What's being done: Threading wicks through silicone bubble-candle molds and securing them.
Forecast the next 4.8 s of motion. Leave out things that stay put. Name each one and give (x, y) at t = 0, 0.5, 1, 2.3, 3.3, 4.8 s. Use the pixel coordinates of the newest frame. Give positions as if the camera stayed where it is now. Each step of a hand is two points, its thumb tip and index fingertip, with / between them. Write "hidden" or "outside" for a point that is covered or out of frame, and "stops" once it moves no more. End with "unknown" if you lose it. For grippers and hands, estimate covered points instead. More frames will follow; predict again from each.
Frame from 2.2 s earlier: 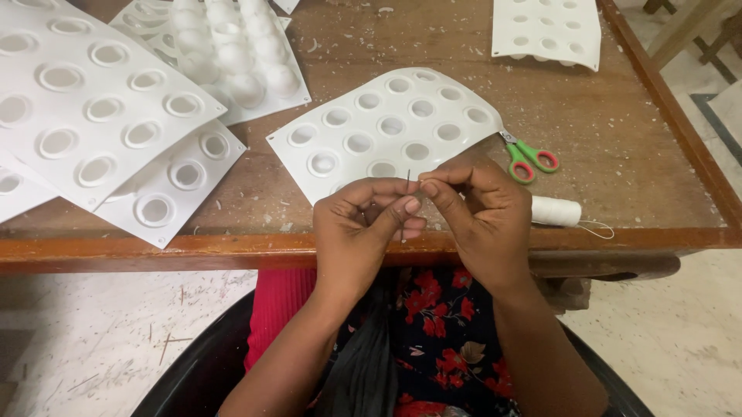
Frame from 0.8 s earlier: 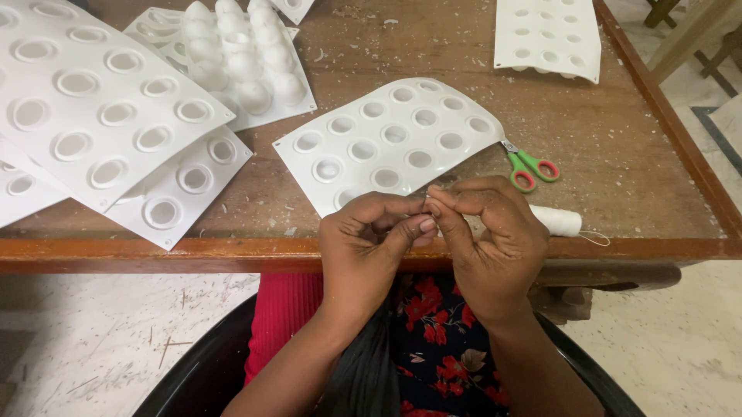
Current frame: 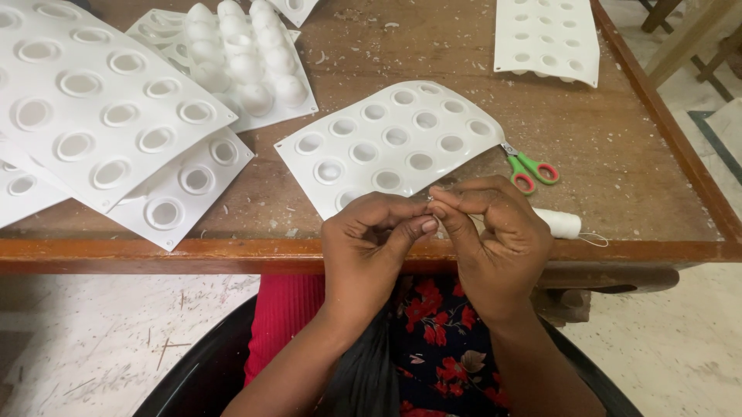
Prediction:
white silicone bubble mold: (391, 144) (391, 144) (391, 144) (391, 144) (393, 142) (398, 109)
long metal needle: (429, 207) (433, 214) (431, 214) (423, 221) (488, 168) (411, 138)
white wick thread: (431, 199) (438, 205) (439, 200) (427, 191) (486, 261) (413, 203)
left hand: (427, 221)/(428, 210) (423, 218)/(430, 208) (421, 217)/(419, 199) (422, 193)/(425, 188) (389, 196)/(376, 178) (318, 37)/(357, 89)
right hand: (436, 206)/(441, 196) (441, 205)/(440, 196) (441, 211)/(439, 215) (426, 208)/(422, 201) (481, 202)/(473, 201) (402, 160)/(393, 162)

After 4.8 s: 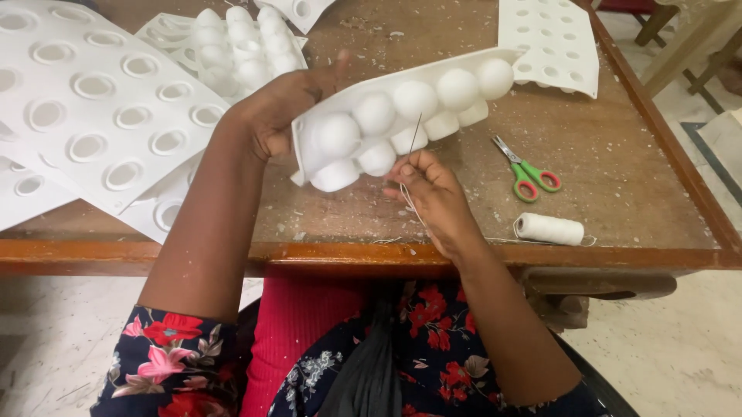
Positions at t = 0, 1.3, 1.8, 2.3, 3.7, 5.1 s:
white silicone bubble mold: (400, 116) (337, 126) (318, 149) (332, 147) (349, 145) (398, 193)
long metal needle: (413, 145) (405, 125) (391, 140) (364, 178) (366, 174) (410, 182)
white wick thread: (414, 208) (394, 191) (467, 241) (460, 249) (469, 260) (470, 269)
left hand: (323, 44)/(359, 95) (328, 170)/(332, 140) (303, 136)/(309, 109) (332, 159)/(309, 113) (355, 170)/(334, 114) (417, 219)/(432, 205)
right hand: (404, 166)/(395, 168) (395, 145)/(385, 148) (408, 162)/(397, 153) (387, 208)/(372, 181) (384, 204)/(375, 181) (423, 175)/(417, 166)

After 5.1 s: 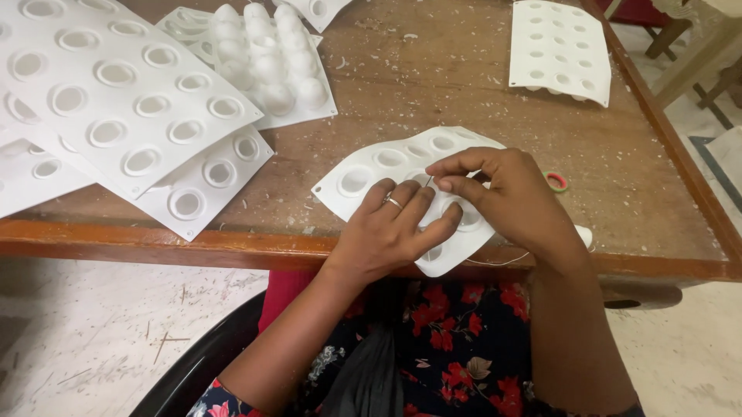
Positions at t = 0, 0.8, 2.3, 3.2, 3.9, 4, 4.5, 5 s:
white silicone bubble mold: (420, 191) (434, 186) (442, 180) (442, 181) (454, 174) (453, 170) (461, 126) (458, 121)
long metal needle: (429, 182) hidden hidden hidden hidden hidden hidden (619, 195)
green and red scissors: (553, 182) (553, 182) (553, 182) (553, 182) (562, 189) (562, 186) (674, 152) (489, 218)
white wick thread: (499, 262) (481, 240) (500, 232) (500, 247) stops
left hand: (435, 218)/(452, 204) (396, 219)/(433, 179) (402, 197)/(418, 162) (406, 200)/(420, 161) (438, 225)/(445, 168) (445, 217)/(439, 150) (418, 149)/(386, 99) (415, 142)/(377, 95)
right hand: (443, 175)/(437, 166) (583, 130)/(582, 137) (517, 246)/(523, 248) (561, 233)/(554, 229) (543, 193)/(553, 186) (545, 189)/(556, 181) (658, 175)/(621, 176) (474, 246)/(441, 270)

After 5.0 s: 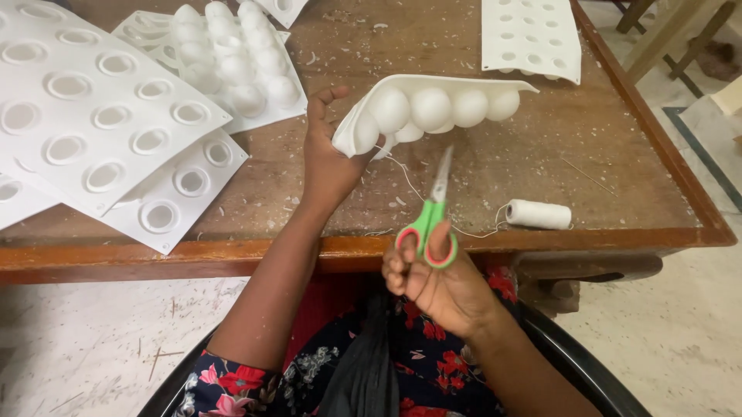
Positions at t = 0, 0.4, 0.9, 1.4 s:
green and red scissors: (431, 215) (403, 203) (401, 199) (408, 209)
right hand: (447, 238)/(417, 265) (430, 190)/(380, 248) (420, 185)/(396, 238) (428, 206)/(413, 260)

